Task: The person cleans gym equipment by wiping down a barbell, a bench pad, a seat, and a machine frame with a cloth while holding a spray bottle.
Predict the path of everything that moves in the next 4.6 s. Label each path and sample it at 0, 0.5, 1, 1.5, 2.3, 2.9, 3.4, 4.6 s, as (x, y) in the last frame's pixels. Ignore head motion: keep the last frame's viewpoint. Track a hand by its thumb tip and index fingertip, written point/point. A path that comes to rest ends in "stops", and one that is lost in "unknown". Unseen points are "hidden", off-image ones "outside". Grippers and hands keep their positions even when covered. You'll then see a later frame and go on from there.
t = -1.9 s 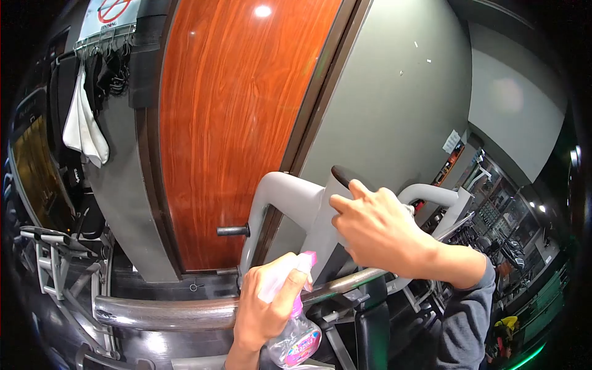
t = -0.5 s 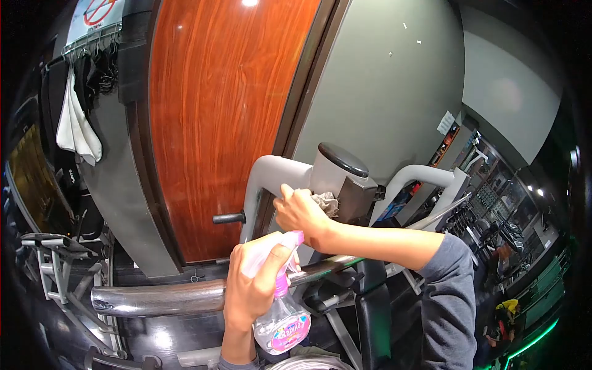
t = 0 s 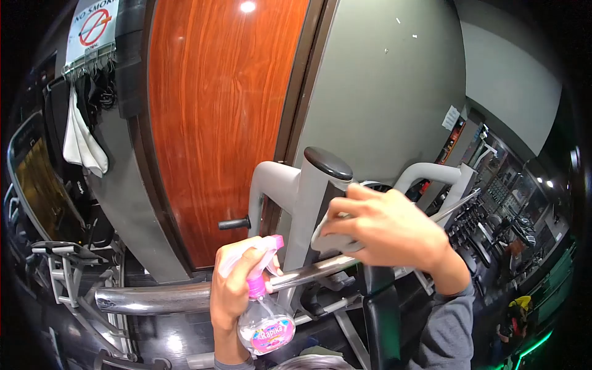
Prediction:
clear spray bottle with pink nozzle: (264, 311) (299, 232) (325, 229) (349, 236) (405, 227) (408, 245) (392, 265) (374, 271)
grey cleaning cloth: (333, 239) (389, 166) (354, 154) (346, 152) (338, 172) (338, 198) (327, 204) (319, 209)
left hand: (258, 245)/(279, 253) (329, 138)/(323, 163) (336, 133)/(330, 164) (339, 146)/(332, 178) (387, 165)/(373, 198) (389, 194)/(371, 215) (372, 235)/(358, 246) (346, 250)/(346, 254)
right hand: (350, 247)/(335, 235) (387, 176)/(377, 159) (359, 163)/(347, 148) (351, 160)/(338, 150) (338, 189)/(347, 172) (332, 205)/(348, 199) (323, 209)/(335, 201) (316, 222)/(324, 203)

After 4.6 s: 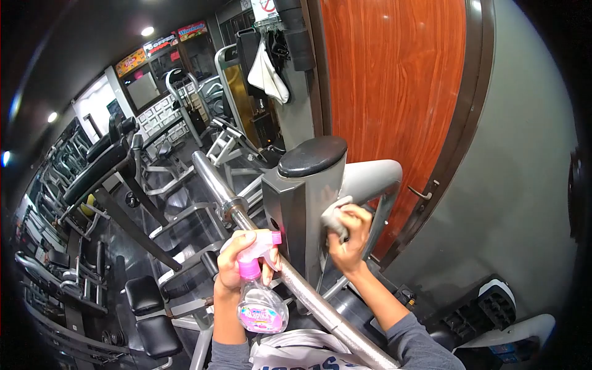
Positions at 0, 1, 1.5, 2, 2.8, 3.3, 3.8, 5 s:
clear spray bottle with pink nozzle: (256, 290) (257, 293) (275, 291) (282, 286) (206, 323) (236, 348) (259, 341) (272, 326)
grey cleaning cloth: (335, 217) (350, 195) (352, 201) (355, 201) (331, 288) outside (305, 349) (302, 284)
left hand: (244, 232)/(272, 256) (251, 236)/(276, 258) (267, 234)/(292, 254) (299, 223)/(311, 248) (223, 290)/(244, 300) (260, 327)/(253, 325) (289, 315)/(276, 315) (277, 301)/(282, 303)
right hand: (328, 228)/(335, 213) (347, 201)/(351, 183) (348, 206)/(352, 189) (356, 206)/(360, 188) (297, 296)/(302, 278) outside/(272, 361) (304, 342)/(309, 332) (298, 282)/(310, 271)

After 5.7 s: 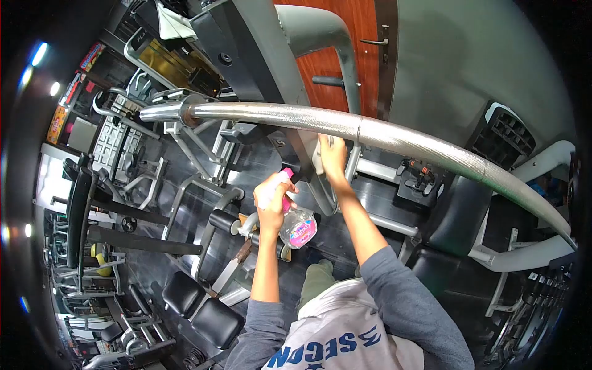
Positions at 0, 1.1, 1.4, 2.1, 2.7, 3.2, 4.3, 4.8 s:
clear spray bottle with pink nozzle: (293, 216) (292, 219) (277, 237) (281, 247) (289, 246) (292, 238) (296, 236) (307, 245)
grey cleaning cloth: (318, 159) (315, 175) (310, 186) (307, 175) (322, 178) (325, 183) (327, 198) (329, 210)
left hand: (284, 182)/(293, 186) (282, 187)/(291, 188) (261, 212)/(273, 212) (266, 220)/(276, 223) (280, 220)/(288, 223) (290, 213)/(297, 214) (300, 214)/(302, 220) (305, 219)/(311, 224)
right hand: (322, 130)/(326, 122) (310, 177)/(315, 162) (306, 187)/(312, 169) (305, 178)/(310, 159) (323, 173)/(328, 161) (329, 171)/(333, 165) (332, 187)/(336, 182) (331, 200)/(333, 194)

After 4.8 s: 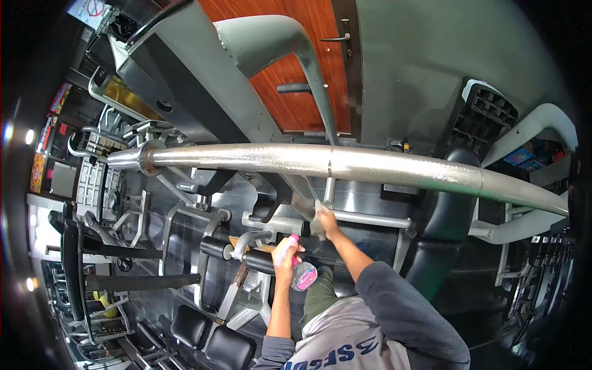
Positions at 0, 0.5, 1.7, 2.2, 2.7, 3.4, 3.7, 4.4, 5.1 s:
clear spray bottle with pink nozzle: (300, 268) (344, 257) (455, 218) (455, 203) (452, 200) (452, 196) (452, 196) (451, 196) (444, 203)
grey cleaning cloth: (317, 220) (399, 228) (468, 224) (459, 224) (469, 215) (483, 172) (482, 187) (473, 147) (444, 158)
left hand: (293, 243)/(300, 246) (353, 230)/(353, 231) (470, 191)/(467, 190) (466, 176)/(462, 180) (460, 174)/(456, 180) (460, 173)/(458, 179) (458, 174)/(458, 181) (458, 175)/(459, 181) (454, 185)/(454, 191)
right hand: (317, 211)/(318, 203) (406, 220)/(403, 211) (469, 222)/(476, 218) (459, 223)/(465, 218) (468, 214)/(474, 209) (482, 167)/(484, 162) (481, 179)/(480, 176) (472, 148)/(471, 145) (445, 162)/(445, 154)

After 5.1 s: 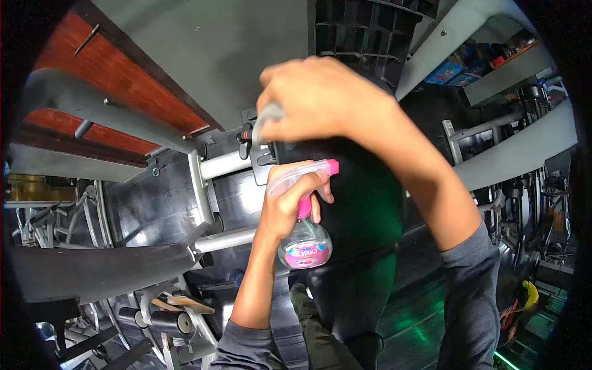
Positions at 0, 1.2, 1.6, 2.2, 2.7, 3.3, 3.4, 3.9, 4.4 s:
clear spray bottle with pink nozzle: (304, 229) (297, 233) (299, 232) (308, 233) (327, 252) (323, 249) (321, 252) (305, 273) (266, 294)
grey cleaning cloth: (268, 118) (337, 128) (376, 156) (404, 158) (403, 174) (401, 157) (393, 154) (357, 174) (322, 218)
left hand: (319, 174)/(331, 184) (322, 190)/(330, 199) (322, 186)/(328, 200) (327, 177)/(333, 188) (333, 189)/(338, 207) (326, 197)/(335, 207) (326, 196)/(333, 206) (297, 223)/(311, 226) (258, 256)/(272, 254)
right hand: (272, 126)/(272, 106) (354, 145)/(335, 124) (382, 164)/(372, 145) (399, 163)/(404, 145) (404, 162)/(402, 152) (398, 166)/(405, 146) (390, 170)/(395, 148) (359, 191)/(356, 173) (332, 227)/(322, 213)

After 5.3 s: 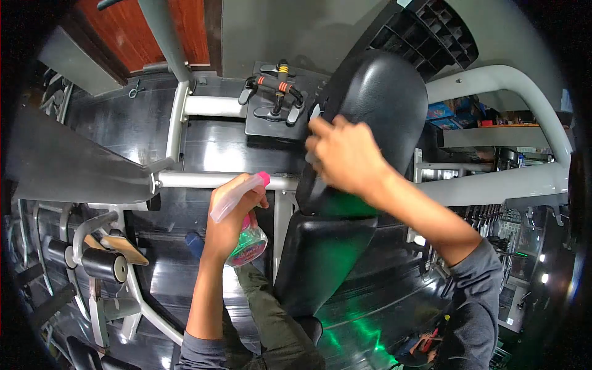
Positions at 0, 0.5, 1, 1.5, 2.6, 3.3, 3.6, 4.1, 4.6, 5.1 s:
clear spray bottle with pink nozzle: (248, 233) (235, 246) (246, 222) (281, 210) (329, 238) (350, 230) stops
grey cleaning cloth: (313, 148) (302, 166) (351, 149) (380, 168) (391, 173) (378, 205) (408, 182) (398, 183) (386, 215) (389, 217)
left hand: (258, 188)/(264, 195) (258, 208)/(259, 209) (270, 208)/(269, 213) (312, 195)/(304, 208) (344, 216)/(338, 221) (366, 208)/(362, 210) (364, 207)/(358, 213) (361, 206)/(352, 211) (360, 206)/(351, 212) (365, 210)/(354, 215)
right hand: (321, 159)/(322, 152) (320, 177)/(315, 163) (358, 169)/(344, 143) (379, 181)/(380, 161) (382, 186)/(392, 167) (373, 215)/(385, 201) (407, 177)/(412, 168) (403, 180)/(398, 174) (389, 212)/(387, 207) (384, 216)/(399, 209)

